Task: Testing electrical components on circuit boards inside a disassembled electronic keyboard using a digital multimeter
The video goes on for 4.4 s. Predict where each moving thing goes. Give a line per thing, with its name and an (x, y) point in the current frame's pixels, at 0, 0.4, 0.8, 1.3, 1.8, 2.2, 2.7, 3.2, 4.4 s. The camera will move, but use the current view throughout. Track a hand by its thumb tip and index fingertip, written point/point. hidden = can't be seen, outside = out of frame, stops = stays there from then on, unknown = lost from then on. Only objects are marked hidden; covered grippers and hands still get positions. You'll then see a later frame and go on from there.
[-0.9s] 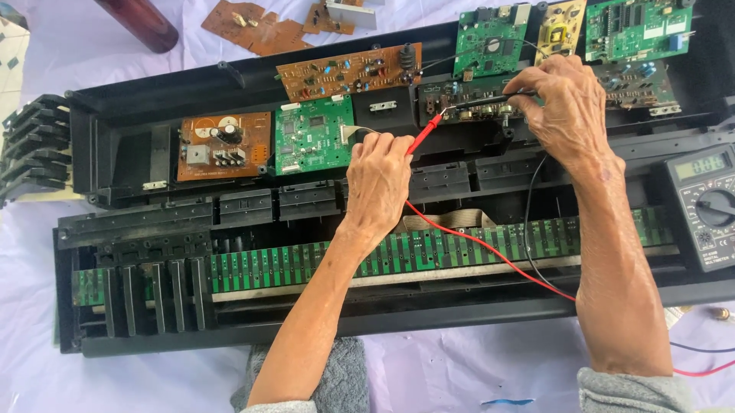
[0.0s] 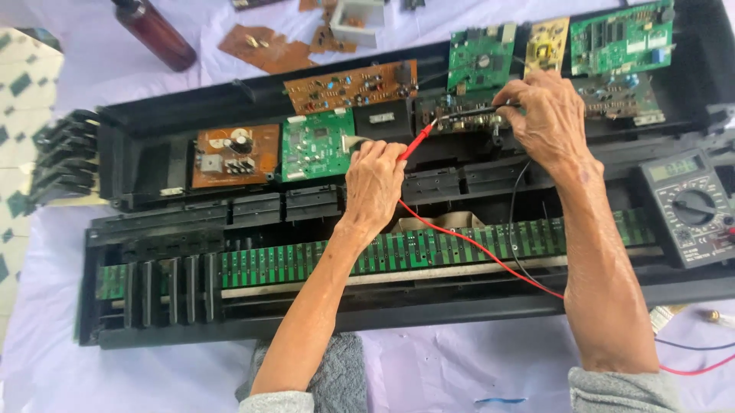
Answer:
red multimeter probe: (418, 140) (420, 126) (420, 126) (414, 121) stops
left hand: (402, 163)/(405, 153) (408, 147)/(409, 140) (409, 145)/(409, 137) (397, 138)/(401, 130) (399, 136)/(401, 129) (400, 137)/(402, 130) stops

